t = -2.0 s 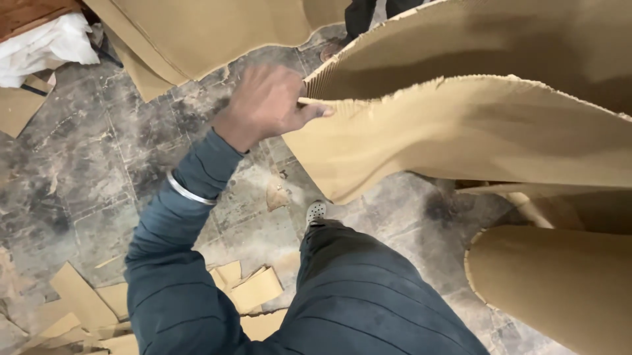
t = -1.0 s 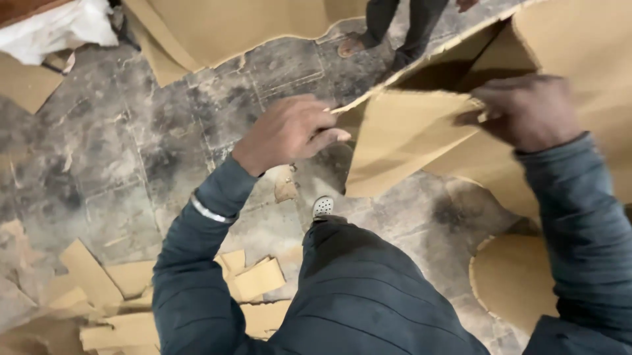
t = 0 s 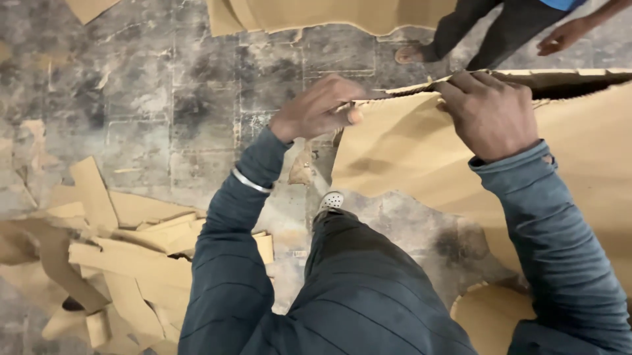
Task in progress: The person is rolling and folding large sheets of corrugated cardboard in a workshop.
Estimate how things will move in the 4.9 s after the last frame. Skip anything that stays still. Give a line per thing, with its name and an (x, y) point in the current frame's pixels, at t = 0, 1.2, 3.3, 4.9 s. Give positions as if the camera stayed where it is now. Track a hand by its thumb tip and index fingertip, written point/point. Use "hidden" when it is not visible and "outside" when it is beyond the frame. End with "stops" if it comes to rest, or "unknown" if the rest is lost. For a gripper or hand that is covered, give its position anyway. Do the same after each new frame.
large corrugated cardboard sheet: (444, 148) (433, 159) (432, 179) (471, 197)
left hand: (359, 120)/(368, 96) (385, 110)/(404, 86) (349, 181)/(355, 168) (339, 191)/(349, 140)
right hand: (439, 106)/(445, 90) (446, 86)/(439, 87) (503, 217)/(494, 193) (538, 215)/(544, 209)

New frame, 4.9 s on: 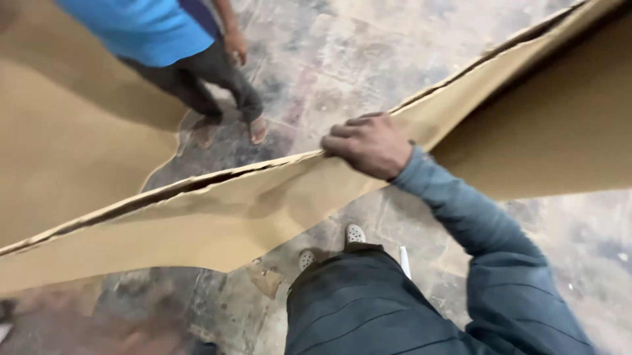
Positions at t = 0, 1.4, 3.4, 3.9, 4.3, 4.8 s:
large corrugated cardboard sheet: (296, 197) (379, 170) (383, 190) (355, 172) (377, 147) (393, 135)
left hand: (226, 321)/(174, 304) (292, 185)/(285, 184) (277, 205)/(272, 201) (186, 244)/(176, 252) (270, 258)/(258, 261) (376, 168)/(370, 184)
right hand: (334, 152)/(331, 146) (526, 62)/(530, 54) unknown

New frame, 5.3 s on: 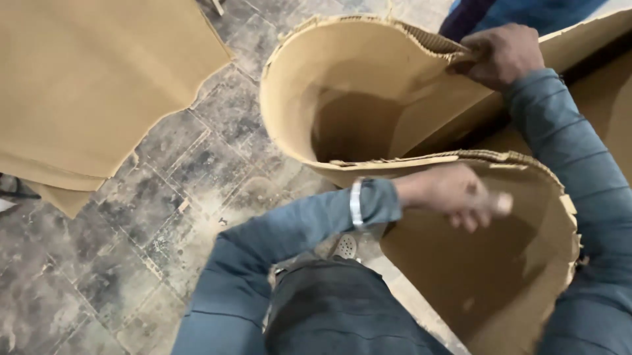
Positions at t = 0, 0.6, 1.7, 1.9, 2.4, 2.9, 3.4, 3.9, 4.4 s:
large corrugated cardboard sheet: (405, 133) (404, 180) (368, 195) (360, 180) (403, 147) (455, 155) (464, 142) (408, 121) (348, 140)
left hand: (496, 184)/(483, 204) (444, 92)/(452, 65) (423, 50)/(422, 48) (393, 44)/(387, 32) (337, 36)/(319, 25) (336, 53)/(313, 42) (301, 55)/(275, 48) (187, 99)/(155, 105) (195, 108)/(179, 104)
right hand: (450, 71)/(463, 51) (457, 97)/(465, 79) (450, 158)/(446, 100) (425, 244)/(399, 181) (524, 161)/(507, 144) (568, 147)/(564, 129) (598, 130)/(606, 115) unknown

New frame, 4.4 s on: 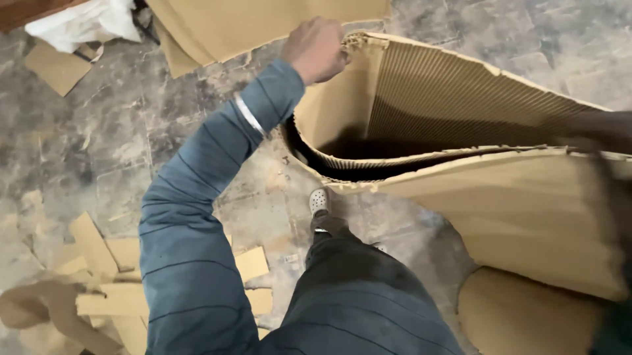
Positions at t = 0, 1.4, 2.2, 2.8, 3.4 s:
large corrugated cardboard sheet: (464, 163) (471, 151) (400, 158) (306, 176) (288, 180)
left hand: (347, 56)/(337, 45) (377, 223)/(371, 169) (284, 178)/(285, 150) (209, 196)/(199, 190) (217, 173)/(201, 157)
right hand: (561, 176)/(560, 146) (374, 139)/(385, 129) (288, 187)/(264, 165) (203, 191)/(160, 203) (209, 172)/(182, 169)

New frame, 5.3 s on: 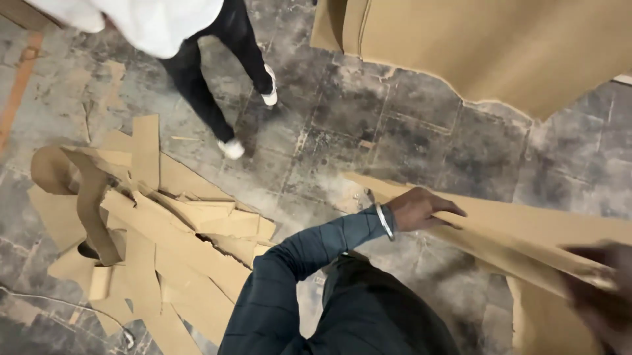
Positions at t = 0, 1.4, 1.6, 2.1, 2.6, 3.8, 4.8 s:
large corrugated cardboard sheet: (523, 242) (614, 241) (507, 200) (560, 182) (515, 141) (566, 183) (625, 242)
left hand: (446, 225)/(460, 212) (390, 181)/(390, 169) (380, 188)/(379, 177) unknown
right hand: (533, 257)/(539, 236) (444, 207)/(442, 171) (499, 189)/(520, 176) outside (581, 136)/(610, 123) (620, 222)/outside outside

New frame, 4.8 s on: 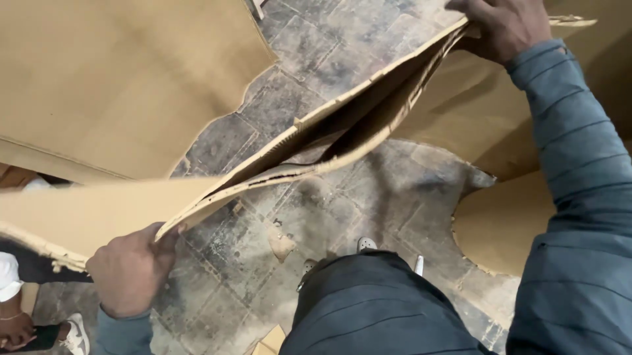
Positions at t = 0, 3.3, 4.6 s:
large corrugated cardboard sheet: (336, 143) (383, 155) (396, 199)
left hand: (179, 231)/(168, 220) (538, 235)/(515, 224) (356, 100)/(345, 89)
right hand: (460, 39)/(469, 12) (379, 39)/(385, 24) (379, 81)/(379, 56)

